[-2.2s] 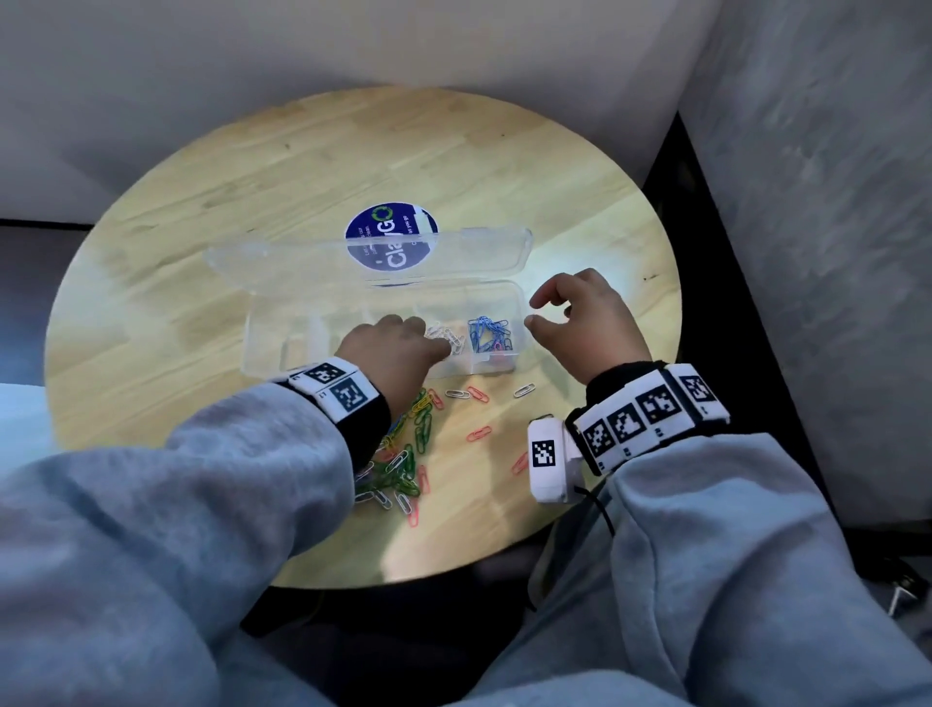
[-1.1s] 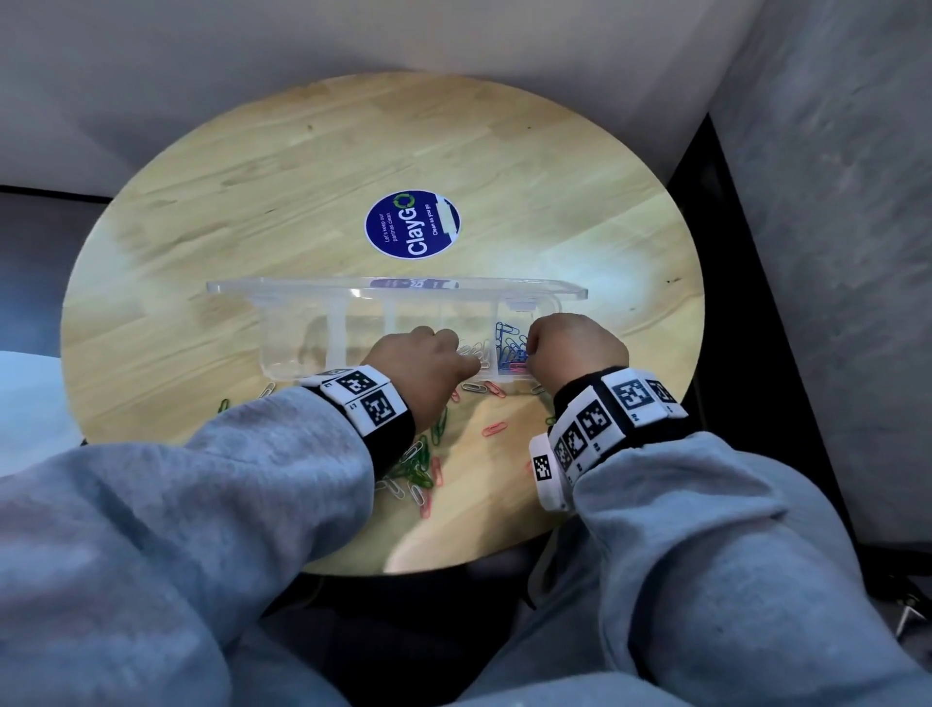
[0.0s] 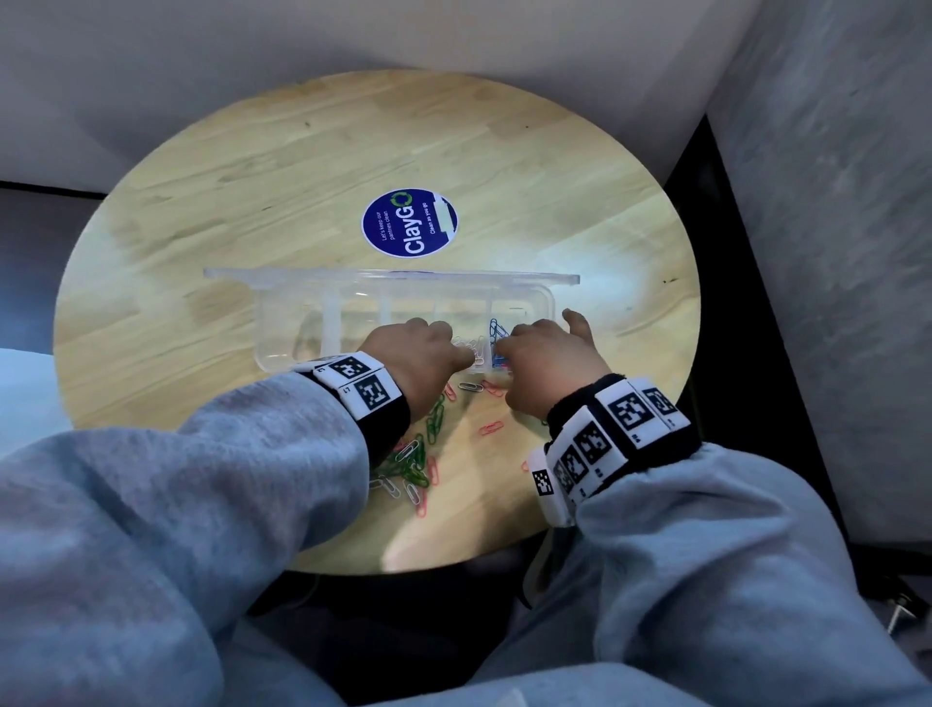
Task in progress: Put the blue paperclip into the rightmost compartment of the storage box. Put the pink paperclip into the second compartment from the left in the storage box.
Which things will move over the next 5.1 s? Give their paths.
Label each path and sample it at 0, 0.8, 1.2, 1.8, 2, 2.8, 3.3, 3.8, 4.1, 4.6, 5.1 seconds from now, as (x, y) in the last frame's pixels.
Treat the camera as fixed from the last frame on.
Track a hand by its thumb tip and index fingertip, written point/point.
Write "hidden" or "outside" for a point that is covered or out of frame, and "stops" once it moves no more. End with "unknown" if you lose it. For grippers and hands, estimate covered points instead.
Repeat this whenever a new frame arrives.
clear plastic storage box: (402, 318) (404, 303) (406, 294) stops
pink paperclip: (515, 360) (516, 345) (556, 335) hidden hidden hidden hidden hidden hidden hidden hidden
left hand: (423, 368)/(465, 351) (417, 355)/(460, 342) (419, 345)/(453, 328) (505, 418)/(491, 410) (503, 424)/(487, 423) (399, 399)/(416, 409) (397, 446)/(393, 442) (415, 493)/(437, 498) (431, 497)/(432, 489) (433, 439)/(427, 430) (422, 372)/(428, 381)
right hand: (516, 376)/(497, 360) (525, 338)/(509, 339) (557, 339)/(550, 339) (525, 460)/(520, 444) (525, 453)/(525, 449) (509, 406)/(501, 416) (448, 470)/(423, 463) (490, 429)/(491, 438) (518, 415)/(526, 413) (510, 393)/(506, 403) (495, 398)/(493, 397)

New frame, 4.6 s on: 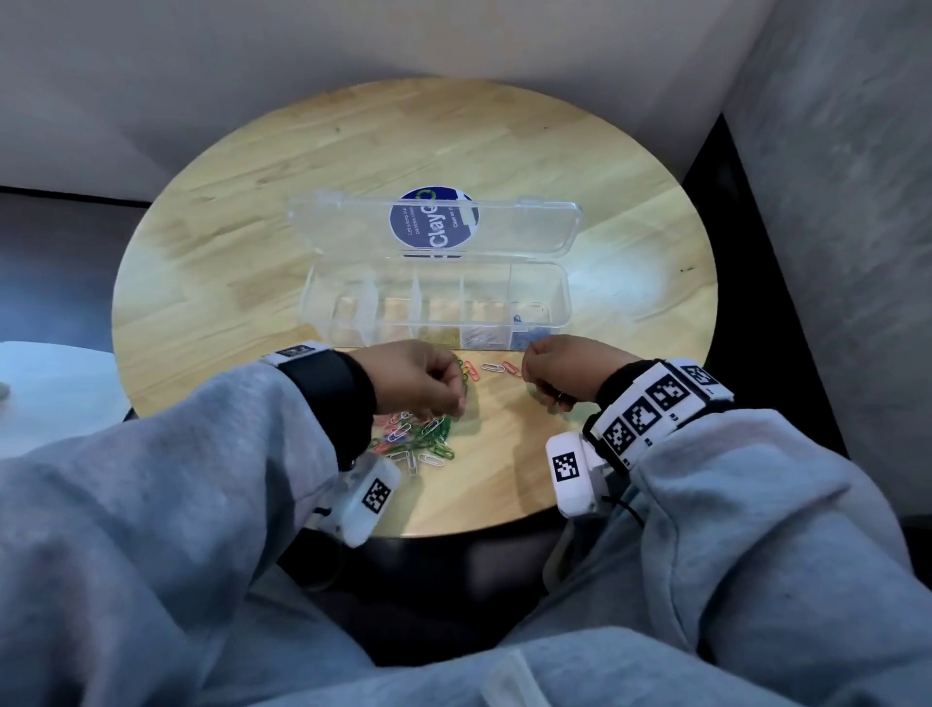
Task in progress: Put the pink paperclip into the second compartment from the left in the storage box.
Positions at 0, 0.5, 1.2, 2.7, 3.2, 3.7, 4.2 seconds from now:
bunch of pink paperclips: hidden (430, 369) hidden (350, 301) (389, 310) stops
bunch of pink paperclips: hidden hidden hidden (446, 295) (394, 311) stops
left hand: (459, 410)/(453, 400) (448, 348)/(454, 354) (478, 364)/(471, 365) (341, 242)/(355, 269) (354, 214)/(382, 243) (412, 382)/(420, 373) (413, 438)/(416, 420)
right hand: (531, 371)/(528, 379) (517, 377)/(514, 376) (519, 405)/(528, 406) (443, 294)/(412, 276) (442, 287)/(407, 262) (505, 354)/(488, 347) (479, 401)/(476, 380)

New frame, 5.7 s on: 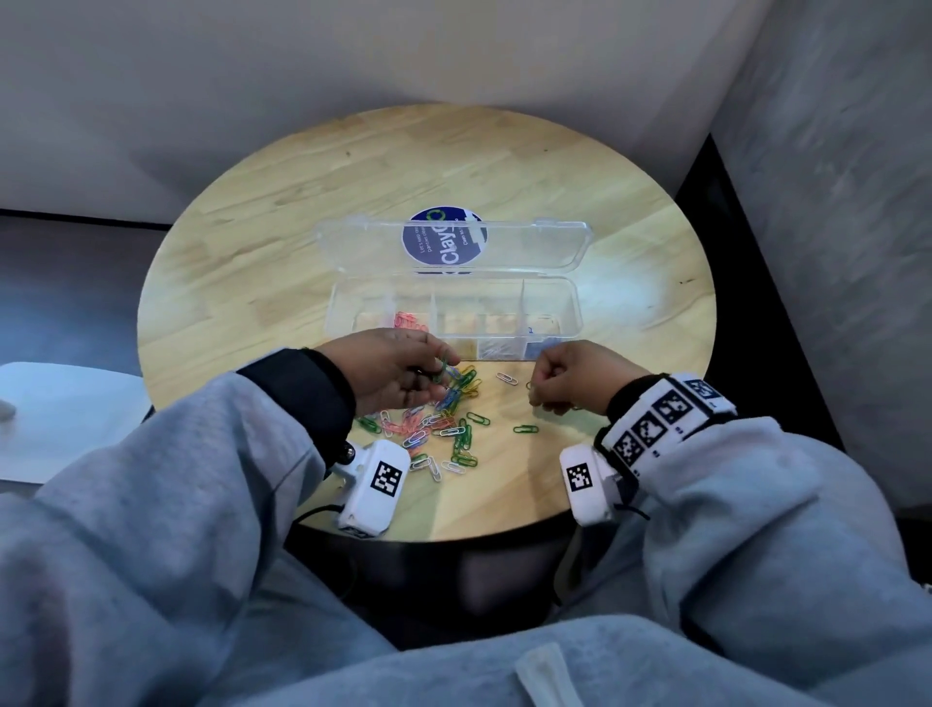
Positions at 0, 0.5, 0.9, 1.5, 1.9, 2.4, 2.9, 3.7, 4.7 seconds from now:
bunch of green paperclips: (422, 378) (433, 382) hidden hidden hidden (391, 373) hidden hidden hidden
left hand: (433, 367)/(453, 361) (458, 362)/(453, 373) (461, 417)/(475, 399) (484, 419)/(484, 411) (483, 405)/(475, 394) (400, 362)/(418, 358) (413, 426)/(422, 430) (423, 444)/(418, 433) (412, 443)/(418, 441)
right hand: (534, 395)/(538, 393) (524, 428)/(522, 420) (555, 409)/(557, 411) (606, 383)/(605, 384) (586, 404)/(584, 402) (550, 398)/(546, 391) (505, 419)/(502, 429) (481, 427)/(486, 423) (501, 424)/(503, 431)

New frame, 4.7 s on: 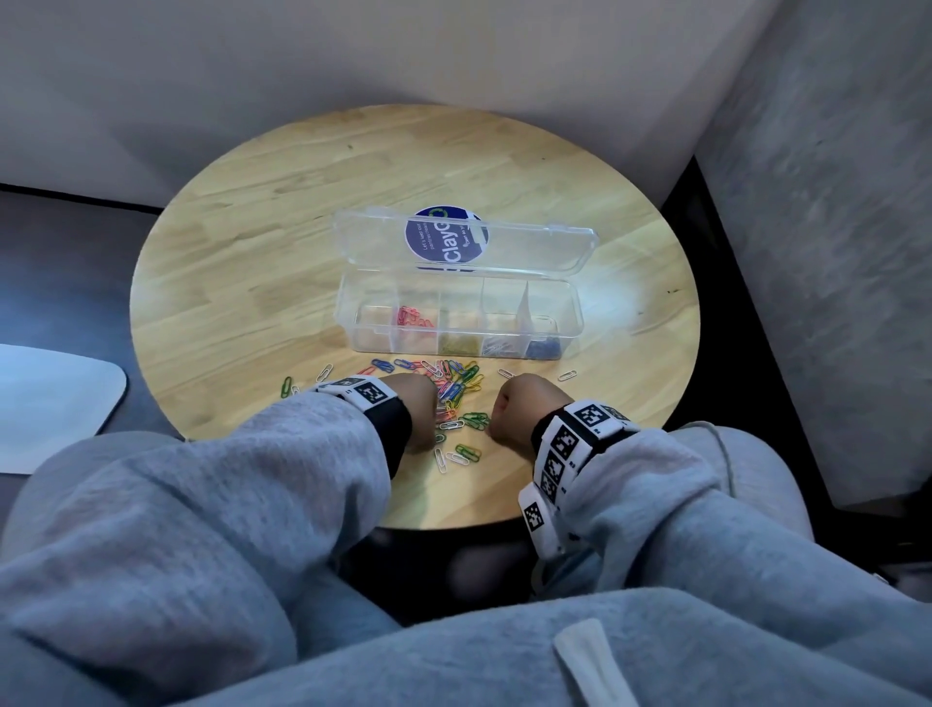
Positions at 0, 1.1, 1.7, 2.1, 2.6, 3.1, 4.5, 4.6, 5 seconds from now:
left hand: (416, 434)/(421, 432) (430, 437)/(428, 434) (443, 425)/(430, 427) (437, 404)/(430, 399) (429, 418)/(436, 412) (436, 416)/(431, 415) (400, 451)/(384, 437) (401, 447)/(385, 431) (416, 418)/(408, 416)
right hand: (504, 418)/(505, 424) (524, 399)/(530, 399) (524, 410)/(510, 409) (490, 425)/(500, 416) (475, 423)/(479, 410) (490, 428)/(485, 430) (468, 452)/(463, 440) (469, 450)/(466, 441) (480, 430)/(485, 436)

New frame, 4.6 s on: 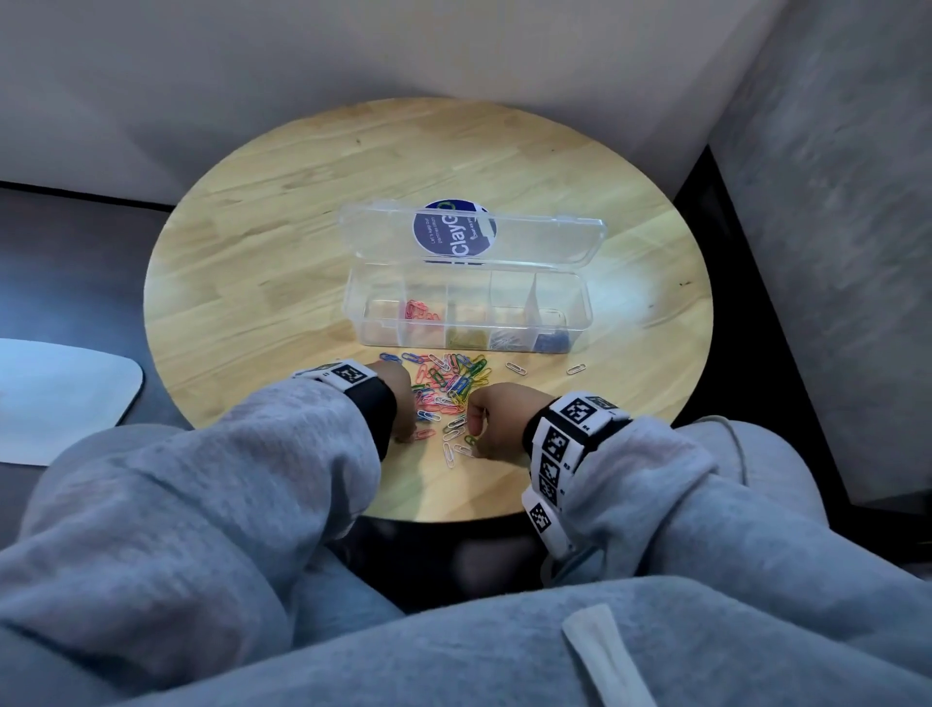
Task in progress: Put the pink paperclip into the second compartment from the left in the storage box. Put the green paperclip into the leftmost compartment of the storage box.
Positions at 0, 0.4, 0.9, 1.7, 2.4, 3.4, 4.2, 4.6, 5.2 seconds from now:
bunch of green paperclips: hidden hidden (402, 347) (333, 306) (380, 312) stops
bunch of green paperclips: hidden hidden (538, 386) (439, 306) (386, 312) stops
green paperclip: hidden hidden hidden (380, 406) (380, 406) (380, 406) (375, 408) (407, 379) hidden
left hand: (409, 440)/(393, 424) (423, 411)/(415, 409) (413, 340)/(415, 340) (315, 250)/(338, 266) (332, 219)/(355, 239) (302, 383)/(292, 379) (323, 381)/(319, 383) (338, 376)/(359, 368) (349, 413)/(355, 406)
right hand: (477, 443)/(474, 434) (487, 424)/(493, 429) (523, 374)/(509, 368) (436, 269)/(408, 279) (412, 271)/(393, 268) (411, 389)/(406, 379) (396, 404)/(388, 407) (419, 389)/(420, 380) (467, 366)/(462, 360)

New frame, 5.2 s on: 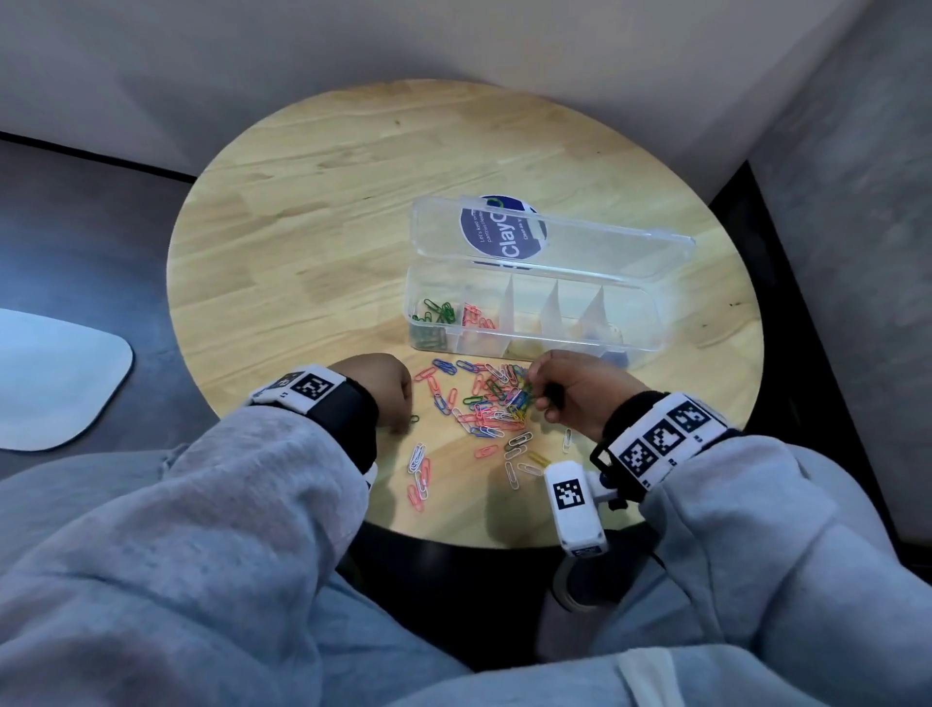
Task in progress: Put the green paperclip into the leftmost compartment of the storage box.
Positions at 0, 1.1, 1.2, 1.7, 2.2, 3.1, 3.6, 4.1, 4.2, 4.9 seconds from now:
small bunch of green paperclips: hidden hidden hidden hidden hidden hidden (501, 389) (480, 371) (485, 373) hidden
left hand: (404, 425)/(410, 417) (499, 379)/(499, 382) (493, 382)/(495, 380) (477, 408)/(468, 397) (477, 402)/(479, 392) (483, 411)/(479, 407) (498, 415)/(490, 404) (485, 365)/(513, 371) (492, 359)/(507, 365) (497, 398)/(499, 390)
right hand: (533, 381)/(535, 377) (549, 388)/(525, 360) (548, 386)/(526, 361) (548, 395)/(542, 395) (550, 404)/(538, 390) (554, 395)/(555, 400) (560, 393)/(546, 384) (583, 374)/(600, 387) (580, 387)/(610, 396) (556, 406)/(563, 407)

